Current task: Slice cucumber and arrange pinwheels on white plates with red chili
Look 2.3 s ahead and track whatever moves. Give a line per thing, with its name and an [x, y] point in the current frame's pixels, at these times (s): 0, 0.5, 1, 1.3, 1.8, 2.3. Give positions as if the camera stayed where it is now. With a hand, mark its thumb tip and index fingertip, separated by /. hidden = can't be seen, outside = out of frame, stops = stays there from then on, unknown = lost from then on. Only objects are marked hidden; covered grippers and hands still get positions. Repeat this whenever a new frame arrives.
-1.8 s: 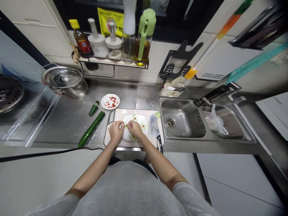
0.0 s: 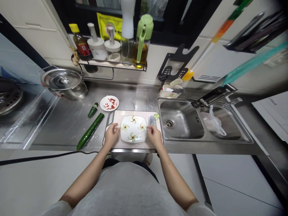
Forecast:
white square plate: [134, 129] [134, 130] [135, 130] [135, 131] [135, 135] [136, 135]
left hand: [118, 128]/[118, 124] [124, 136]/[121, 132] [122, 137]/[120, 131] [120, 139]/[117, 131] [120, 143]/[116, 134] [122, 144]/[117, 134]
right hand: [148, 129]/[146, 128] [144, 138]/[145, 135] [146, 138]/[149, 135] [150, 139]/[152, 136] [150, 142]/[153, 138] [150, 140]/[150, 135]

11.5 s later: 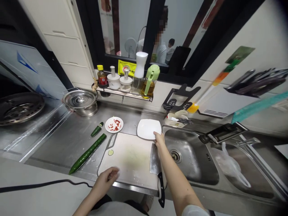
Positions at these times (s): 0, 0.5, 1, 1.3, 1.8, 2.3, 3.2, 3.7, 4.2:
long cucumber: [88, 154] [88, 154] [88, 154] [88, 154] [88, 154] [88, 152] [95, 149] [111, 163] [110, 162]
black-handled cleaver: [157, 169] [157, 169] [157, 169] [157, 169] [157, 169] [157, 169] [155, 166] [153, 169] [147, 163]
left hand: [118, 174]/[119, 171] [117, 173]/[118, 170] [117, 171]/[118, 169] [116, 170]/[117, 168] [107, 160]/[108, 157] [93, 142]/[88, 137] [104, 150]/[104, 141] [119, 165]/[123, 155] [121, 164]/[126, 154]

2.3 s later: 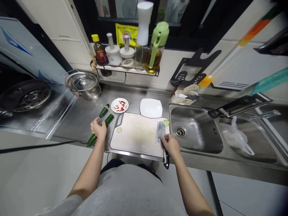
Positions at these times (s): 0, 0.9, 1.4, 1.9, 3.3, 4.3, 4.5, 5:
long cucumber: [100, 130] [106, 128] [122, 139] [121, 138] [121, 136] [123, 136] stops
black-handled cleaver: [162, 140] [162, 140] [160, 142] [154, 137] [140, 135] stops
left hand: [103, 121]/[98, 118] [114, 128]/[112, 121] [129, 139]/[132, 132] [130, 139]/[134, 131] [131, 136]/[136, 132] stops
right hand: [162, 137]/[164, 137] [162, 146]/[166, 143] [161, 146]/[163, 144] [157, 142]/[157, 142] [146, 147]/[142, 145] stops

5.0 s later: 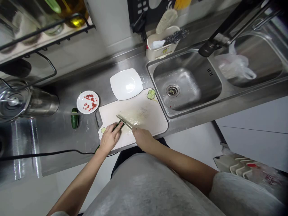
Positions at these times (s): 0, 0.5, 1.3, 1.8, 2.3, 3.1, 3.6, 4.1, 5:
long cucumber: [109, 136] [109, 135] [109, 141] stops
black-handled cleaver: [128, 124] [127, 123] [135, 120] [138, 125] [144, 118] [132, 122] [130, 124] [129, 125] [127, 124]
thin cucumber slice: hidden hidden hidden [124, 123] [115, 110] [112, 107] stops
left hand: [118, 131]/[122, 122] [118, 130]/[122, 121] [100, 125]/[96, 117] [125, 122]/[124, 120] [113, 110]/[113, 110] [121, 128]/[122, 124] stops
right hand: [138, 133]/[134, 132] [137, 132]/[133, 132] [145, 127]/[141, 123] [144, 126]/[137, 120] [151, 123]/[148, 117] [138, 130]/[139, 130] [136, 134]/[135, 132] [140, 135]/[136, 134] [136, 133]/[133, 132]

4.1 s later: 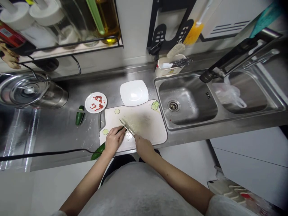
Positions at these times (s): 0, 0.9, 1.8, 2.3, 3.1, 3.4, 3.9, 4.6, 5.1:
black-handled cleaver: [130, 130] [129, 129] [131, 129] [130, 129] [140, 133] [141, 134] [142, 134] [146, 132] [138, 129]
thin cucumber slice: hidden hidden hidden hidden [132, 127] [132, 129] [130, 130] [118, 112] [118, 113]
left hand: [123, 132]/[126, 128] [123, 132]/[126, 128] [123, 132]/[126, 127] [124, 132]/[126, 127] [115, 127]/[117, 123] [123, 127]/[123, 122] [130, 129]/[130, 129] [116, 111]/[117, 111] [122, 131]/[124, 128]
right hand: [140, 142]/[136, 140] [137, 139]/[133, 138] [138, 141]/[134, 138] [138, 140]/[134, 137] [148, 135]/[142, 128] [148, 135]/[143, 129] [147, 134]/[142, 129] [154, 136]/[148, 129] [142, 135]/[142, 137]

